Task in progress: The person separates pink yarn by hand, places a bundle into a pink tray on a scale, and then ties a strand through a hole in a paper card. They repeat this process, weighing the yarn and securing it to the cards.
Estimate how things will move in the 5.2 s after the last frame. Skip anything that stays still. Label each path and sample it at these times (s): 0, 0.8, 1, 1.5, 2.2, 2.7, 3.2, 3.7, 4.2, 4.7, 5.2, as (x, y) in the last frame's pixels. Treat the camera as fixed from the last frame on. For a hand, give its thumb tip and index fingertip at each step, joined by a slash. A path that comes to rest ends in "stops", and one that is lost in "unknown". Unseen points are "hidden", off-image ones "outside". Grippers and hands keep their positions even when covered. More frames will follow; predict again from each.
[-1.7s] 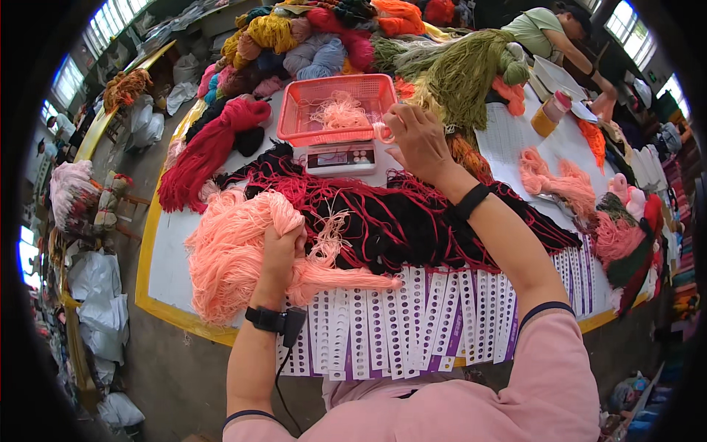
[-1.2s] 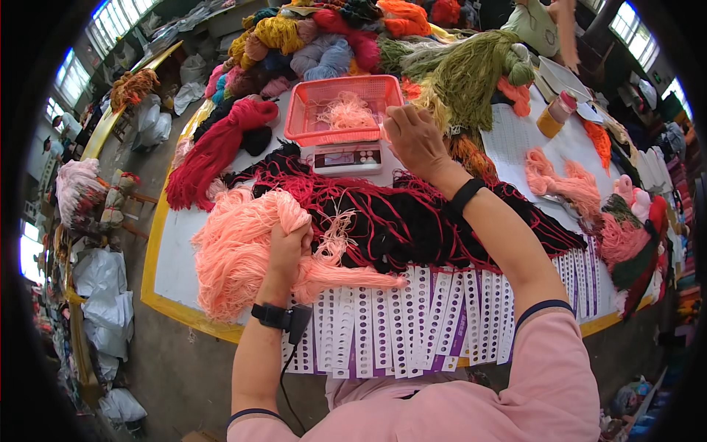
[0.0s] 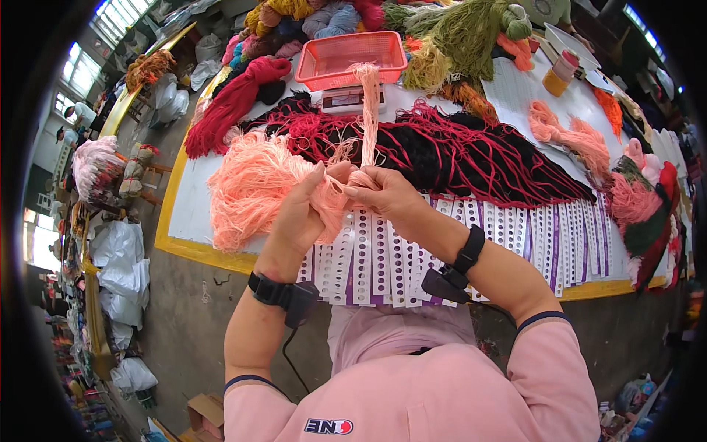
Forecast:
large pink yarn hank: (263, 186) (259, 187) (258, 189) (258, 188) (256, 187) (256, 188) (252, 187) (233, 194) (277, 158) (293, 174) (300, 177)
small pink yarn bundle: (370, 122) (366, 125) (365, 126) (365, 127) (365, 125) (365, 125) (363, 123) (500, 98) (381, 123) (536, 154) (546, 181)
white and purple punched card: (398, 260) (398, 260) (398, 260) (398, 260) (398, 260) (398, 260) (398, 260) (398, 260) (398, 260) (398, 260) (428, 247)
left hand: (319, 164)/(348, 164) (332, 199)/(338, 171) (327, 199)/(336, 172) (326, 206)/(336, 175) (325, 209)/(337, 178) (328, 205)/(336, 176) (304, 200)/(312, 195) (92, 202)/(96, 199) (347, 130)/(370, 122) (297, 122)/(305, 119) (413, 202)/(408, 203)
right hand: (347, 187)/(344, 189) (357, 183)/(355, 194) (354, 185)/(350, 197) (355, 185)/(351, 200) (355, 186)/(353, 204) (357, 184)/(352, 201) (354, 182)/(356, 198) (574, 142)/(578, 146) (374, 53)/(373, 69) (614, 124)/(607, 136) (432, 196)/(436, 205)

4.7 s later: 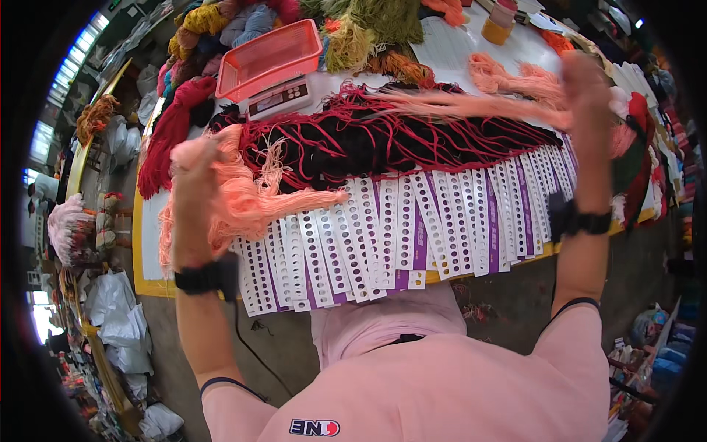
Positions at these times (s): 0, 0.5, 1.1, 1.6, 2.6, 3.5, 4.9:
small pink yarn bundle: (481, 107) (499, 134) (500, 137) (494, 139) (493, 135) (242, 21) (276, 69)
white and purple punched card: (368, 234) (381, 234) (375, 239) (351, 245) (370, 252) (380, 241) (380, 241)
left hand: (216, 141)/(225, 135) (357, 189)/(353, 190) (359, 194)/(355, 197) (332, 188)/(331, 194) (351, 198)/(349, 206) (362, 203)/(364, 214) unknown
right hand: (568, 58)/(562, 72) (375, 179)/(382, 186) (368, 190)/(375, 184) (379, 182)/(381, 178) (386, 198)/(394, 186) unknown

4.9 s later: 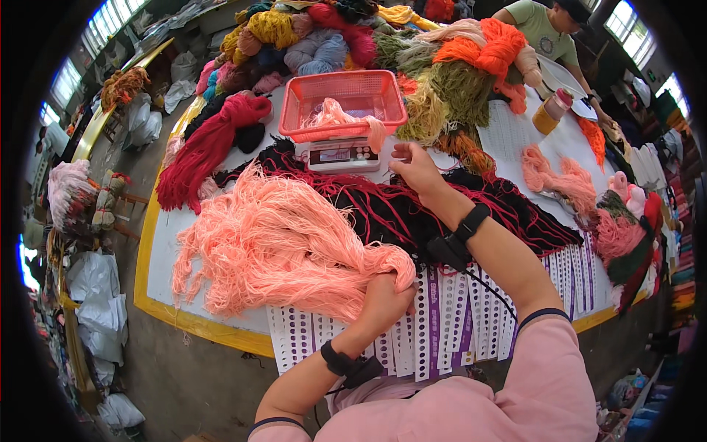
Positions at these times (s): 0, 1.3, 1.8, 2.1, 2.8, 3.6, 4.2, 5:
large pink yarn hank: hidden (279, 240) (279, 242) (278, 240) (287, 262) (301, 273) (297, 270) (291, 270)
small pink yarn bundle: (345, 118) (348, 118) (347, 117) (362, 121) (403, 207) (405, 222) (392, 220) (389, 218)
right hand: (390, 165)/(394, 148) (367, 156)/(391, 145) (374, 150)/(388, 145) (404, 144)/(403, 146) (463, 248)/(434, 247) (484, 263)/(427, 250) (447, 265)/(432, 271) (426, 285)/(415, 289)

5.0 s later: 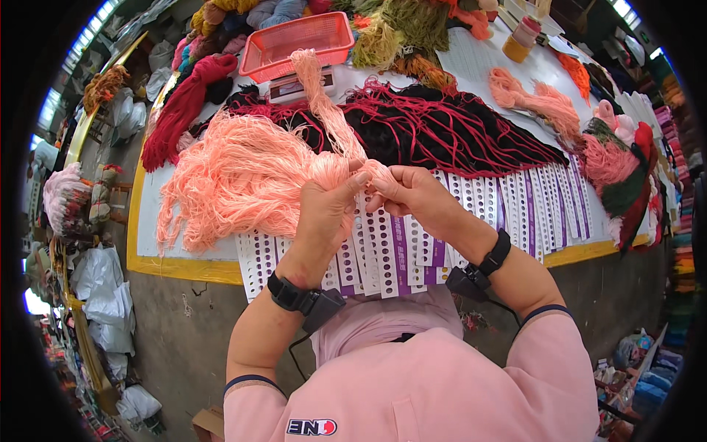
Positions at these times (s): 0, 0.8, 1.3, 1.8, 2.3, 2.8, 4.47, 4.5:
large pink yarn hank: (243, 177) (248, 173) (248, 173) (249, 173) (248, 175) (250, 175) (196, 202) (194, 203)
small pink yarn bundle: (334, 122) (335, 121) (336, 122) (337, 122) (337, 123) (338, 126) (446, 130) (443, 129)
left hand: (365, 176)/(361, 162) (362, 177)/(364, 167) (361, 178)/(365, 168) (347, 173)/(356, 170) (376, 187)/(377, 188) (368, 185)/(368, 182) (58, 226)/(57, 233) (54, 226)/(54, 232)
right hand: (376, 180)/(370, 191) (381, 173)/(373, 181) (377, 177)/(369, 185) (388, 169)/(377, 169) (385, 170)/(362, 160) (376, 185)/(372, 168) (541, 85)/(543, 93) (548, 84)/(550, 93)

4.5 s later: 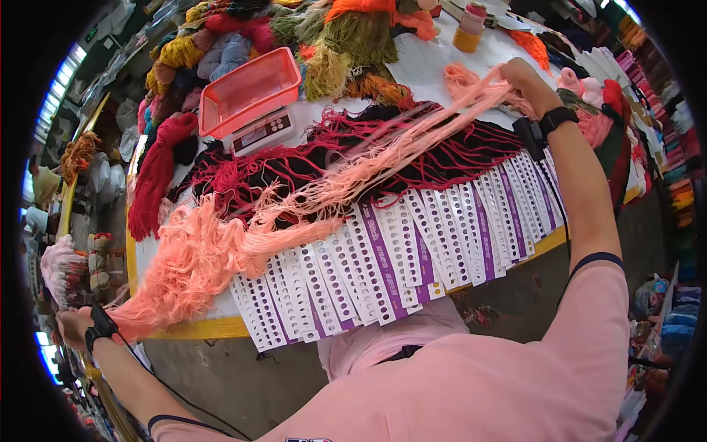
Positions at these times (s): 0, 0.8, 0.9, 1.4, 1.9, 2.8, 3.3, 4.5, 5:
large pink yarn hank: (188, 265) (232, 216) (224, 216) (231, 224) (231, 225) (232, 224) (233, 222) (229, 230) (223, 240)
small pink yarn bundle: (403, 144) (344, 114) (378, 85) (473, 182) (471, 181) (469, 183) (469, 183) (291, 228) (326, 229)
left hand: (62, 311)/(62, 317) (213, 186)/(221, 172) (184, 180)/(190, 166) (336, 225)/(343, 229) (346, 226)/(349, 224) (334, 223)/(336, 226) (336, 222)/(338, 231) (199, 233)/(207, 216) (317, 224)/(324, 220)
right hand: (497, 69)/(502, 78) (479, 45)/(489, 54) (578, 51)/(582, 61) (364, 220)/(369, 217) (358, 222)/(362, 220) (356, 226)/(363, 217) (359, 225)/(364, 215) (367, 222)/(372, 217) (352, 229)/(351, 219)

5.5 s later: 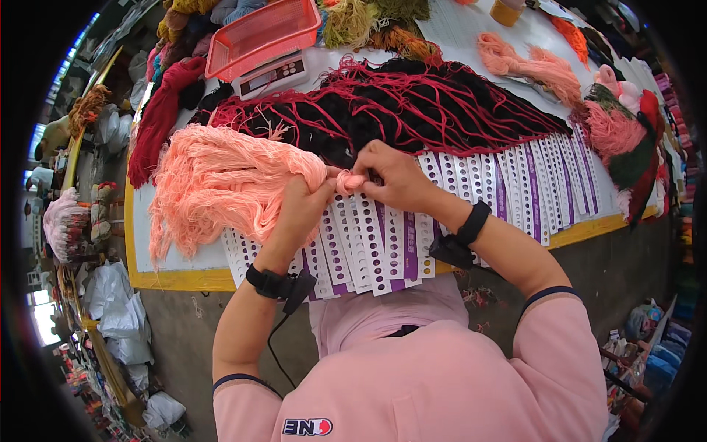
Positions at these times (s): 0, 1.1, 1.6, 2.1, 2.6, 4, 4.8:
large pink yarn hank: (223, 182) (214, 182) (224, 185) (218, 183) (220, 182) (215, 196) (205, 185)
small pink yarn bundle: hidden hidden hidden hidden hidden (452, 122) outside
white and purple punched card: (377, 236) (387, 232) (369, 222) stops
left hand: (338, 181)/(346, 175) (294, 134)/(319, 135) (334, 184)/(328, 177) (296, 154)/(327, 147) (321, 179)/(328, 158) (108, 187)/(107, 200) (319, 165)/(319, 170)
right hand: (365, 183)/(367, 174) (378, 165)/(372, 157) (371, 168)/(372, 162) (329, 187)/(329, 186) (335, 186)/(339, 184) (557, 46)/(547, 56) unknown

